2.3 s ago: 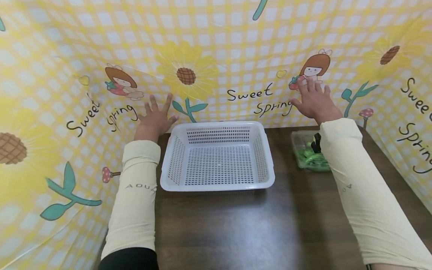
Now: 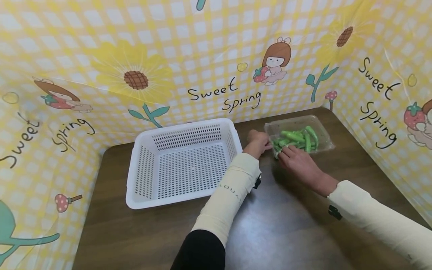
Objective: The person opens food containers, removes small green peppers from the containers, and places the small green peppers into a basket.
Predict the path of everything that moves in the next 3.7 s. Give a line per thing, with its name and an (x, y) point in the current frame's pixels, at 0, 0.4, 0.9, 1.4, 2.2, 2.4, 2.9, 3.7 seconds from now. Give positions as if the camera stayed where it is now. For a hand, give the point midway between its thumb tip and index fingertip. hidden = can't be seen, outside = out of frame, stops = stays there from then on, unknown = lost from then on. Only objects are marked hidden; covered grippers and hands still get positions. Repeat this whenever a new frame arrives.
clear plastic clamshell container: (299, 136) (298, 135) (297, 135) (297, 134) (290, 137) (291, 134) (286, 132) (287, 134)
right hand: (273, 158) (273, 156) (271, 156) (272, 150) (298, 141) (300, 141) (280, 146) (271, 157)

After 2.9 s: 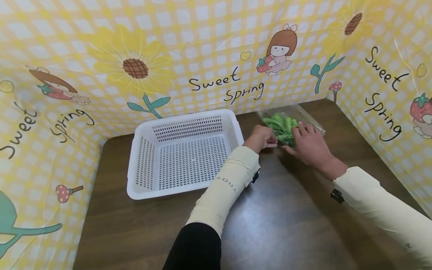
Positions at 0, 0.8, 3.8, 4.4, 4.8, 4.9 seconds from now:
clear plastic clamshell container: (289, 125) (289, 126) (289, 132) (272, 131) stops
right hand: (282, 139) (274, 150) (332, 128) (272, 130) (271, 134) (271, 134)

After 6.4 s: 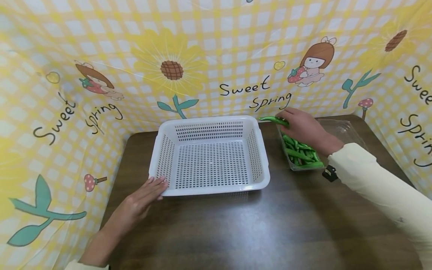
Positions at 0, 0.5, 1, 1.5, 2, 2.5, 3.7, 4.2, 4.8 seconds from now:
small green pepper: (275, 120) (238, 119) (198, 127) (181, 139) (181, 144) (187, 143) stops
small green pepper: hidden hidden hidden hidden hidden hidden (287, 133) (286, 132) (288, 122)
right hand: (269, 124) (235, 123) (198, 129) (183, 140) (184, 144) (193, 130) (283, 135) (285, 136) (286, 125)

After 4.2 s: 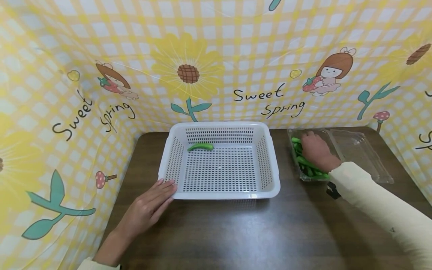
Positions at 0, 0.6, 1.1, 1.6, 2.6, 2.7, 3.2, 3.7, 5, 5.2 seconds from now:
small green pepper: (298, 140) (300, 130) (284, 121) (257, 116) (201, 141) (198, 144) (194, 150) (199, 151) stops
right hand: (296, 143) (298, 133) (280, 125) (254, 120) (202, 140) (199, 143) (195, 149) (201, 141) (295, 148) (293, 150)

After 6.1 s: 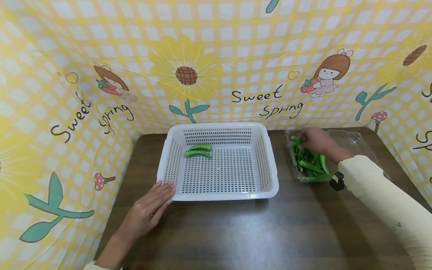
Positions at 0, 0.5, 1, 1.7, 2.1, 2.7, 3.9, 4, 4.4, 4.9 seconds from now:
small green pepper: (298, 142) (286, 131) (263, 126) (229, 126) (211, 129) (189, 157) (197, 159) stops
right hand: (290, 143) (275, 132) (251, 125) (219, 128) (201, 131) (185, 157) (225, 129) (242, 125) (289, 129) (303, 150)

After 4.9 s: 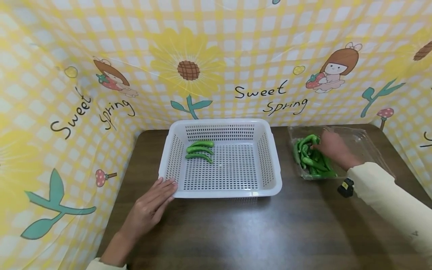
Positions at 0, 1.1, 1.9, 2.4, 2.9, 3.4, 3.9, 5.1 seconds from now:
small green pepper: (317, 144) (312, 128) (279, 108) (245, 107) (211, 121) (195, 153) (192, 162) (197, 161)
right hand: (307, 147) (302, 126) (269, 108) (236, 107) (202, 122) (188, 154) (190, 162) (293, 138)

